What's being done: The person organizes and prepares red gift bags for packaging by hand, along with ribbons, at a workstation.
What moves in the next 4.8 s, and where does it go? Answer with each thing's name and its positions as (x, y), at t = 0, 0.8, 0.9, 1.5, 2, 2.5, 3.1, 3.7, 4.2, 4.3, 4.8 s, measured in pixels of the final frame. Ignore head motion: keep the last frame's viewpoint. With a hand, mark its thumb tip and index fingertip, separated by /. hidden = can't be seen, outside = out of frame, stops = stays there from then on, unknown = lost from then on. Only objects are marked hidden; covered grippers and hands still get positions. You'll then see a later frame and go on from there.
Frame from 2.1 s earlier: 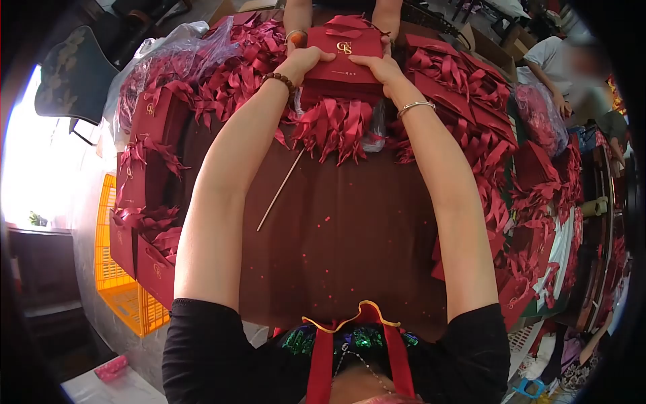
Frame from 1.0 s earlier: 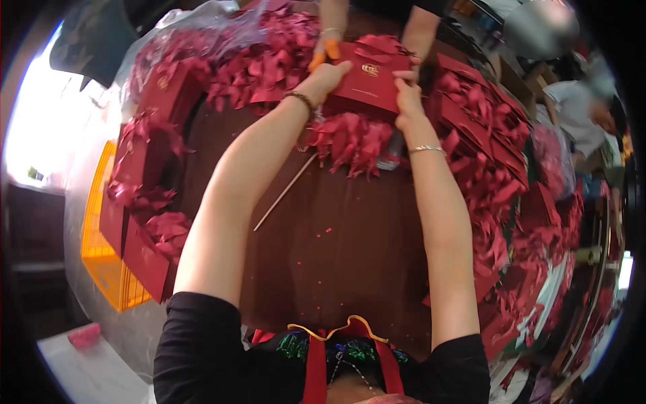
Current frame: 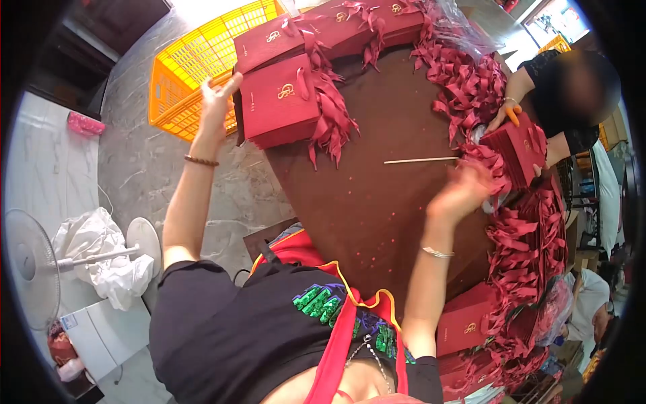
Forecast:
stack of red gift bags with ribbon handles: (282, 101) (298, 105) (301, 107) (344, 143) (437, 216) (425, 211) (424, 220) (474, 238) (443, 256) (438, 257) (431, 251)
left hand: (243, 74)/(217, 72) (277, 107)/(274, 99) (282, 112)/(276, 101) (303, 159)/(290, 127) (405, 224)/(427, 174) (407, 229)/(437, 173) (415, 231)/(432, 192) (463, 234)/(482, 215) (441, 257)/(457, 254) (434, 256)/(452, 252) (394, 245)/(451, 206)
right hand: (465, 169)/(466, 168) (292, 126)/(310, 132) (298, 128)/(315, 134) (363, 160)/(370, 144) (440, 238)/(452, 212) (445, 236)/(433, 219) (449, 236)/(449, 216) (393, 258)/(406, 247) (425, 265)/(482, 250) (423, 264)/(470, 246) (422, 270)/(452, 268)

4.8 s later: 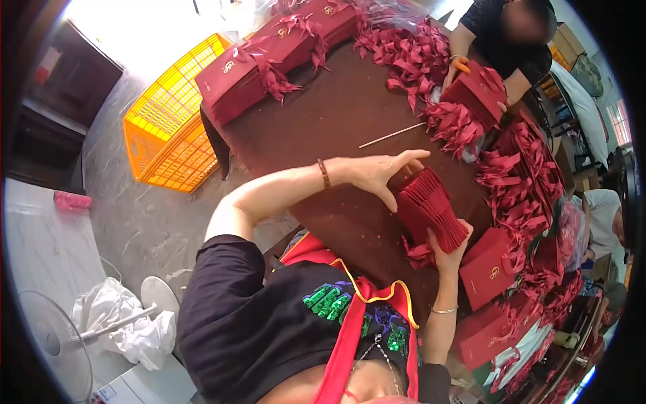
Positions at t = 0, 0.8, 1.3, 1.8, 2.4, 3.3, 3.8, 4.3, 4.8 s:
stack of red gift bags with ribbon handles: (428, 210) (447, 214) (455, 209) (427, 194) (418, 199) (483, 129) (459, 42) (482, 55) (508, 82)
left hand: (391, 212)/(429, 159) (426, 202)/(441, 172) (443, 199)/(464, 192) (412, 191)/(445, 138) (397, 207)/(402, 165) (475, 126)/(477, 104) (449, 35)/(446, 31) (475, 44)/(472, 42) (494, 70)/(494, 76)
right hand: (427, 231)/(454, 219) (431, 241)/(475, 213) (436, 213)/(467, 196) (413, 208)/(438, 197) (408, 217)/(418, 204) (486, 140)/(489, 126) (495, 84)/(490, 83) (514, 71)/(522, 73) (525, 87)/(504, 89)

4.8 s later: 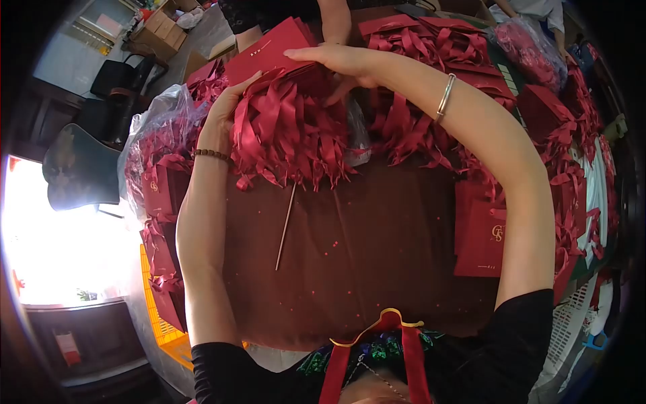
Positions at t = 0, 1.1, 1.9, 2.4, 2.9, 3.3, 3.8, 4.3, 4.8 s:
stack of red gift bags with ribbon handles: (278, 63) (281, 66) (283, 75) (295, 69) (292, 67) (278, 86) (285, 79) stops
stack of red gift bags with ribbon handles: (170, 300) (170, 300) (170, 300) (170, 300) (170, 300) (174, 304) (184, 300) (193, 308) (211, 319)
left hand: (257, 73)/(269, 73) (266, 75)/(262, 79) (274, 84)/(276, 89) (279, 87)/(276, 93) (249, 165)/(249, 154) (145, 284)/(140, 280) (167, 309)/(169, 299) (182, 317)/(183, 303) (204, 329)/(193, 312)
right hand: (285, 49)/(291, 69) (298, 69)/(302, 72) (279, 79)/(280, 62) (284, 109)/(273, 98) (278, 104)/(273, 93) (252, 125)/(245, 101) (291, 292)/(281, 287) (286, 316)/(282, 311) (212, 329)/(216, 313)

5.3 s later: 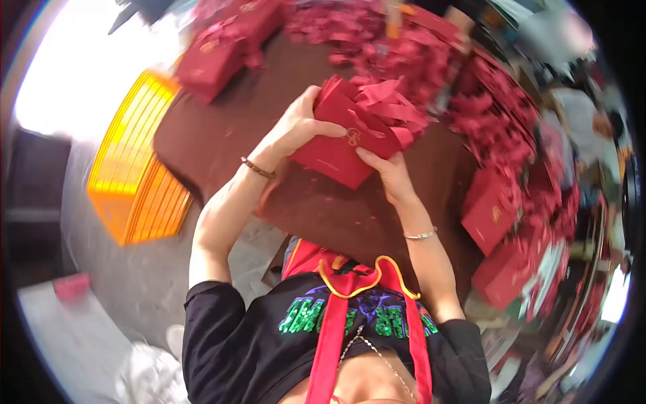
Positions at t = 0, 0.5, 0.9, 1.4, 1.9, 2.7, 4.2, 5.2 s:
stack of red gift bags with ribbon handles: (348, 133) (435, 175) (429, 169) (423, 161) (421, 164) (421, 158) (423, 169) (438, 145)
left hand: (344, 132)/(334, 99) (430, 172)/(445, 152) (427, 180)/(446, 145) (396, 181)/(394, 106) (418, 177)/(415, 129) (418, 138)/(416, 117) (419, 158)/(432, 141) (428, 114)/(414, 81)
right hand: (360, 153)/(364, 130) (434, 190)/(463, 161) (441, 196)/(470, 143) (433, 196)/(464, 145) (428, 184)/(459, 150) (426, 171)/(448, 155) (432, 169)/(451, 119) (450, 162)/(448, 143)

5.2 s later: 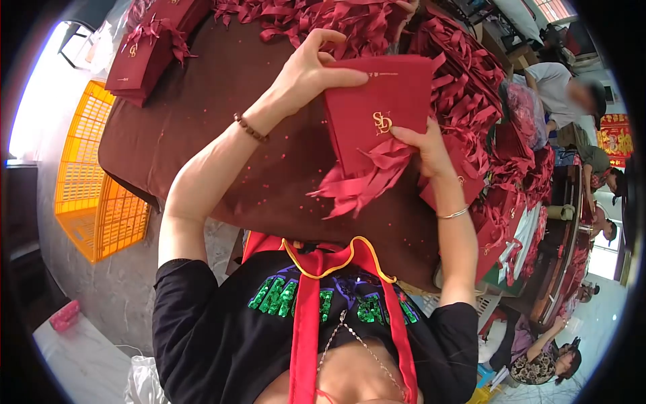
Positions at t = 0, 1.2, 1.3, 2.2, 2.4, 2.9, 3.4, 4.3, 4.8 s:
stack of red gift bags with ribbon handles: (378, 113) (393, 27) outside outside outside outside outside outside outside
left hand: (357, 79)/(342, 44) (365, 23)/(362, 13) outside unknown
right hand: (394, 132)/(391, 110) (407, 62)/(409, 40) outside unknown

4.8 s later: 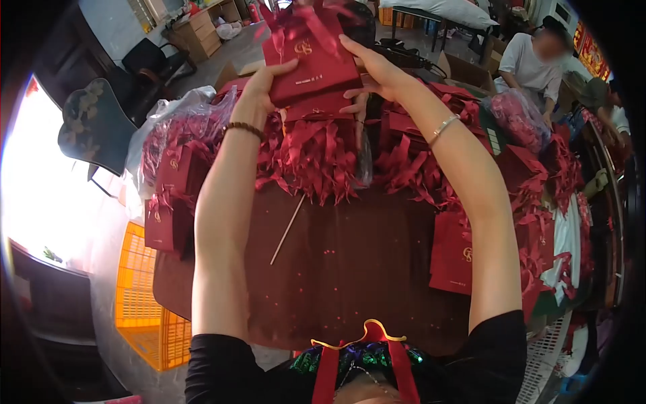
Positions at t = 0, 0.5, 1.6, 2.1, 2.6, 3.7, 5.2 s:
stack of red gift bags with ribbon handles: (309, 59) (308, 47) (317, 88) (316, 89) (313, 92) (310, 101) (329, 108)
left hand: (295, 55)/(295, 57) (292, 41)/(295, 42) (311, 85)/(310, 87) (304, 86)/(300, 92) (305, 89)/(305, 91) (300, 90)/(288, 85) (316, 101)/(317, 84)
right hand: (343, 41)/(340, 59) (338, 31)/(336, 38) (333, 70)/(350, 70) (332, 72)/(348, 68) (337, 77)/(345, 81) (329, 181)/(348, 155) (356, 176)/(366, 158)

